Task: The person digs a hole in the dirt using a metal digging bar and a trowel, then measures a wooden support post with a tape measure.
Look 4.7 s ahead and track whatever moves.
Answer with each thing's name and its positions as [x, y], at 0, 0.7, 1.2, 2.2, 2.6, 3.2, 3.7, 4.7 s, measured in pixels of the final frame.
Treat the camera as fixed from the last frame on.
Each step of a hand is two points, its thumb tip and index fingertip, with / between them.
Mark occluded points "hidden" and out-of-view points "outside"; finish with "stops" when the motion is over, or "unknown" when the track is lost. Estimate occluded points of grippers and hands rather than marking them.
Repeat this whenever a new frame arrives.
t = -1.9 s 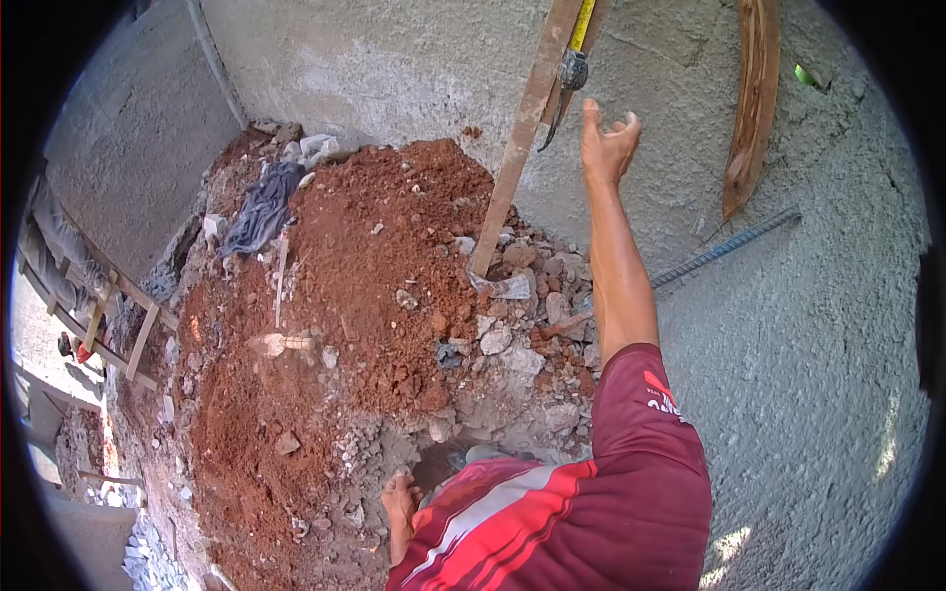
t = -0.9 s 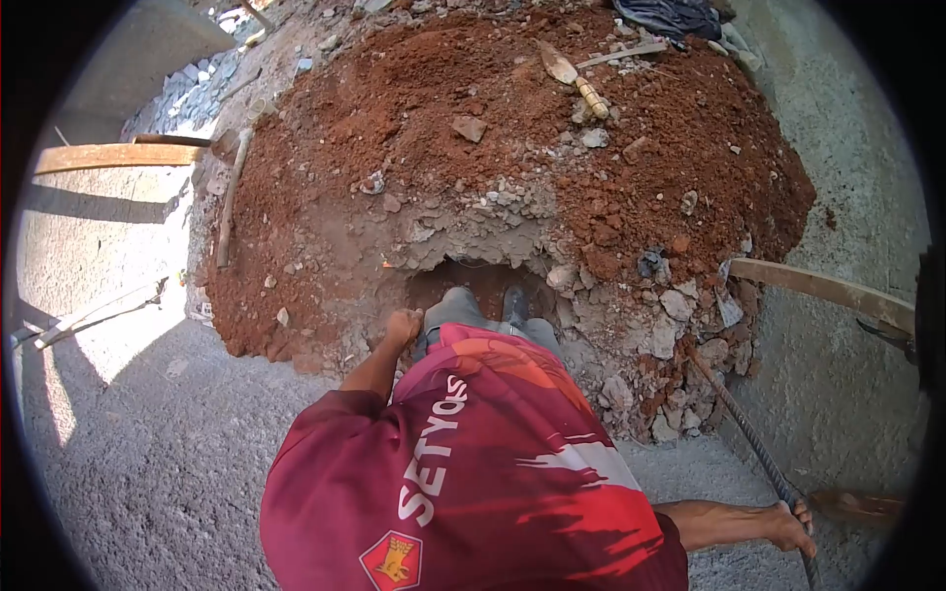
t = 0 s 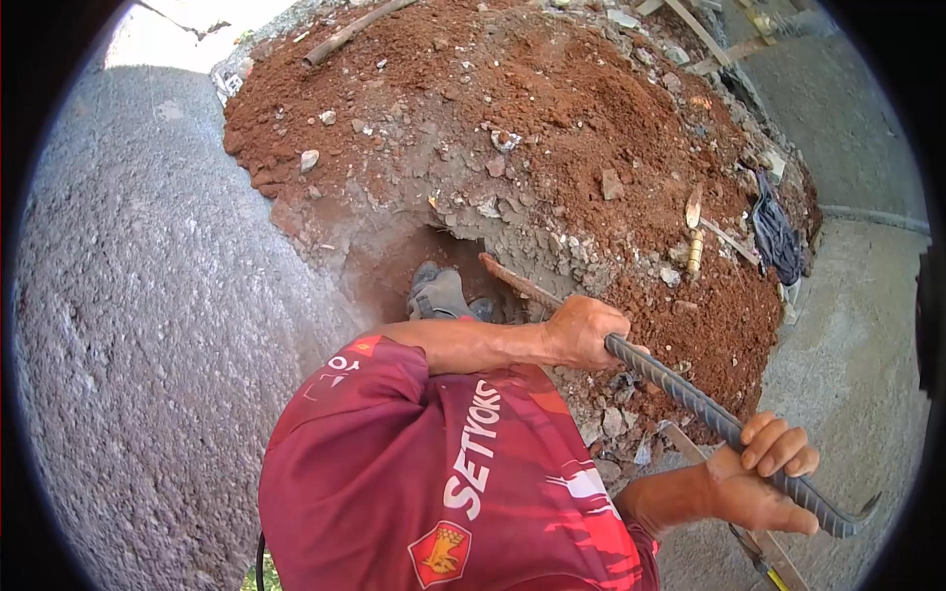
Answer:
ribbed metal digging bar: [639, 361] [590, 345] [545, 349] [523, 335] [526, 335] [526, 342] stops
left hand: [637, 358]/[606, 342] [577, 318]/[543, 319] [530, 329]/[521, 325] [496, 320]/[500, 315] [502, 320]/[501, 316] [503, 324]/[503, 320] stops
right hand: [805, 539]/[790, 464] [802, 511]/[751, 507] [694, 470]/[637, 471] [679, 416]/[629, 435] [679, 415]/[629, 433] [676, 426]/[630, 442] [668, 434]/[625, 448] [664, 445]/[615, 460]

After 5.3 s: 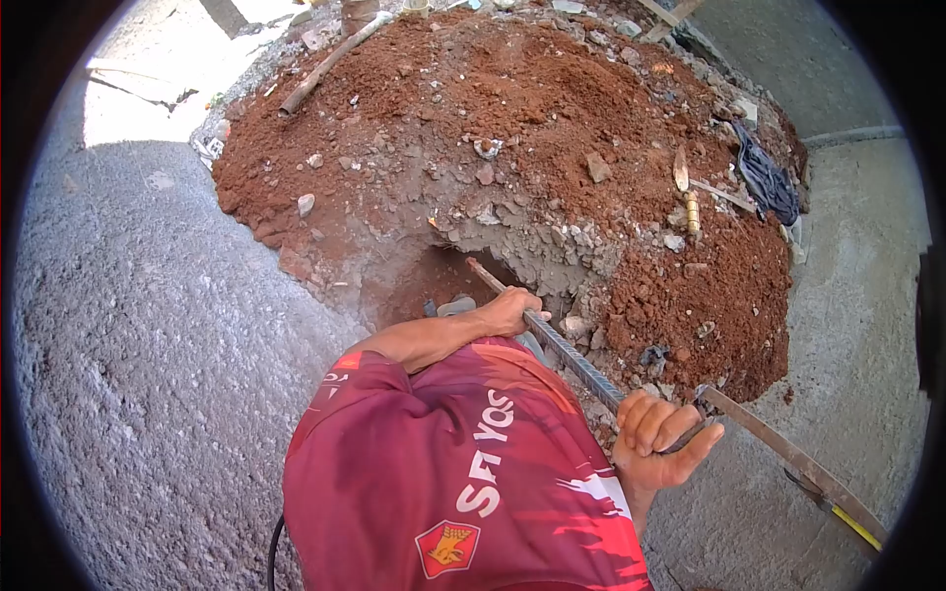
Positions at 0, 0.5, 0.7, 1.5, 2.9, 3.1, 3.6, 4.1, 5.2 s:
ribbed metal digging bar: [556, 343] [589, 343] [614, 343] [611, 329] [512, 259] [513, 271] [537, 240] [573, 266] [478, 252]
left hand: [547, 319]/[527, 318] [591, 334]/[559, 328] [614, 352]/[590, 332] [625, 341]/[588, 323] [509, 245]/[495, 259] [515, 257]/[496, 267] [537, 230]/[518, 241] [583, 264]/[549, 272] [476, 227]/[459, 245]
right hand: [725, 429]/[665, 445] [828, 486]/[777, 497] unknown

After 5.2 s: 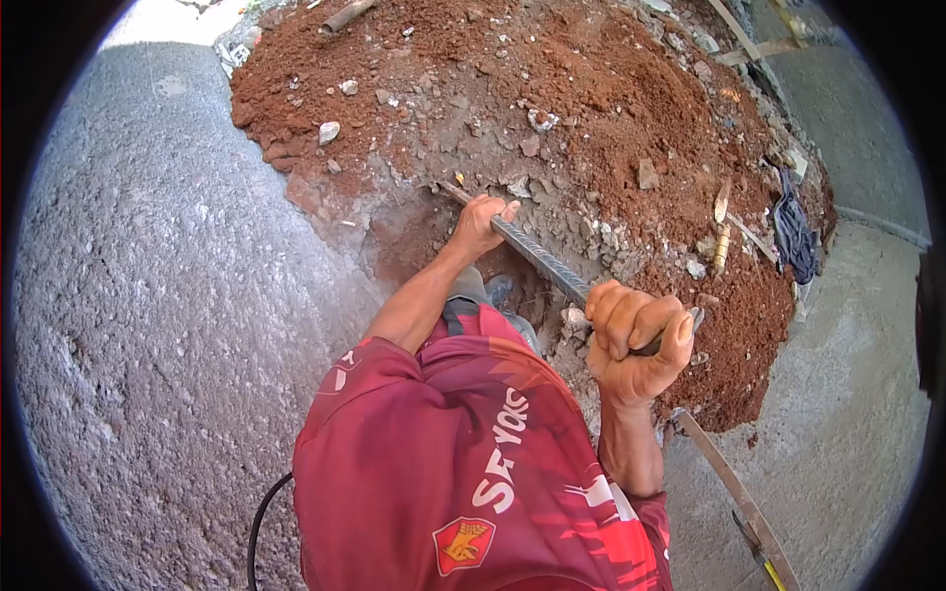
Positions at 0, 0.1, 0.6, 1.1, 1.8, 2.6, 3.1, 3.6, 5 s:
ribbed metal digging bar: [529, 248] [537, 257] [599, 275] [634, 321] [581, 308] [597, 309] [534, 268] [530, 248] [509, 192]
left hand: [519, 207]/[495, 221] [530, 216]/[504, 228] [592, 247]/[570, 253] [624, 293]/[593, 295] [574, 306]/[544, 296] [584, 298]/[558, 295] [528, 247]/[507, 247] [522, 231]/[515, 215] [507, 194]/[500, 185]
right hand: [694, 319]/[642, 344] [716, 350]/[661, 369] [767, 394]/[723, 401] [820, 482]/[778, 492] [713, 385]/[687, 396] [715, 411]/[688, 416] [570, 333]/[574, 343] [562, 284]/[559, 296] [516, 156]/[512, 190]

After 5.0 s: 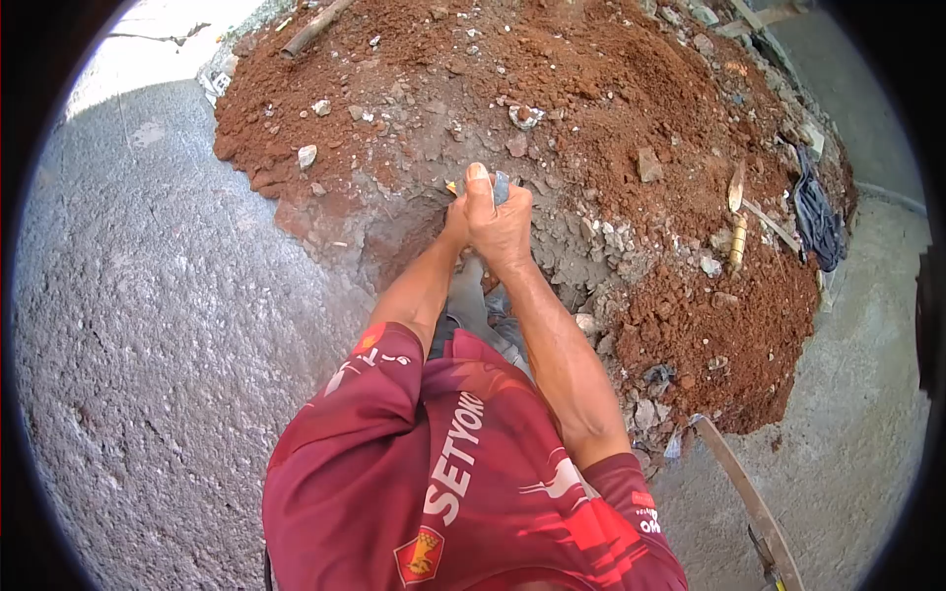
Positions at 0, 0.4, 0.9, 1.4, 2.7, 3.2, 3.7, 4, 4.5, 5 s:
ribbed metal digging bar: [488, 204] [498, 158] [543, 294] [557, 335] [529, 313] [652, 452] [631, 481] [599, 504] [551, 512] [581, 380]
left hand: [495, 201]/[488, 191] [514, 202]/[483, 172] [571, 290]/[533, 292] [565, 339]/[546, 325] [524, 309]/[510, 298] [605, 423]/[599, 405] [590, 460]/[578, 437] [562, 477]/[559, 452] [520, 476]/[529, 457] [560, 354]/[560, 341]
right hand: [471, 173]/[474, 210] [542, 59]/[539, 96] [663, 342]/[623, 364] [608, 430]/[592, 433] [548, 353]/[541, 361] [713, 557]/[694, 537] outside/[661, 579] outside outside [609, 425]/[607, 422]

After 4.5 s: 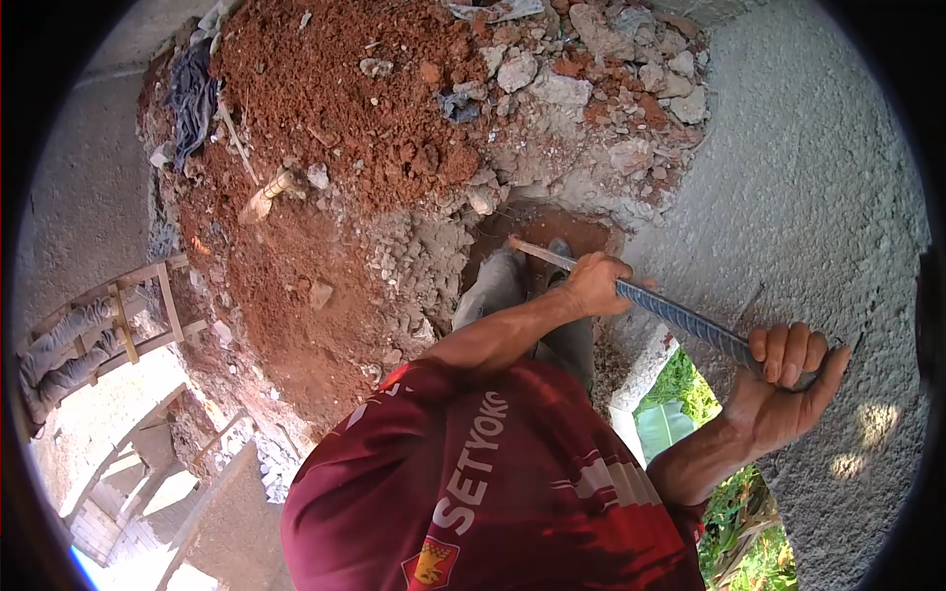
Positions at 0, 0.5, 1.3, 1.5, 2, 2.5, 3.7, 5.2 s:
ribbed metal digging bar: [650, 301] [505, 250] [609, 298] [557, 270] [623, 316] [460, 242] [608, 319] [506, 281]
left hand: [640, 291]/[611, 288] [513, 237]/[501, 244] [604, 286]/[580, 285] [545, 248]/[526, 253] [621, 300]/[596, 300] [481, 220]/[476, 229] [628, 320]/[598, 319] [524, 276]/[510, 281]
right hand: [843, 350]/[810, 378] [503, 267]/[501, 269] [725, 404]/[710, 408] [612, 319]/[602, 308] [720, 419]/[704, 423] [373, 270]/[399, 278] [804, 463]/[751, 457] [504, 295]/[510, 308]

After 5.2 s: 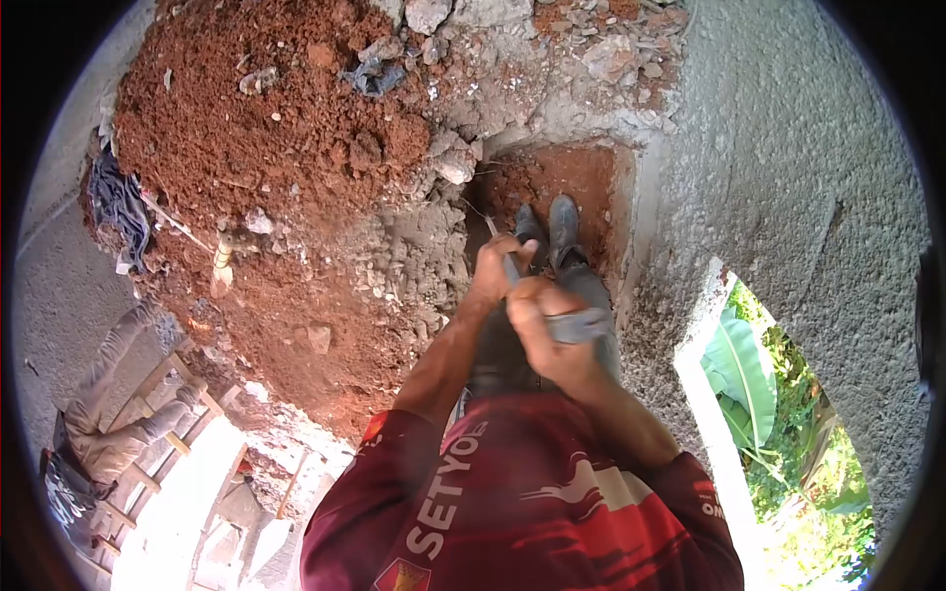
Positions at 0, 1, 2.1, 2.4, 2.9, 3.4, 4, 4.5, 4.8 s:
ribbed metal digging bar: [511, 269] [587, 267] [670, 261] [567, 195] [661, 256] [653, 212] [605, 224] [647, 215] [606, 195]
left hand: [533, 245]/[518, 257] [601, 232]/[571, 240] [669, 236]/[641, 249] [568, 183]/[557, 188] [653, 213]/[629, 236] [675, 196]/[651, 205] [616, 216]/[602, 216] [670, 197]/[646, 208] [612, 179]/[597, 189]
right hand: [509, 307]/[523, 320] [618, 375]/[633, 370] [811, 369]/[774, 363] [611, 199]/[598, 216] [848, 340]/[809, 307] [822, 242]/[789, 279] [705, 223]/[670, 255] [800, 262]/[773, 295] [696, 203]/[657, 223]

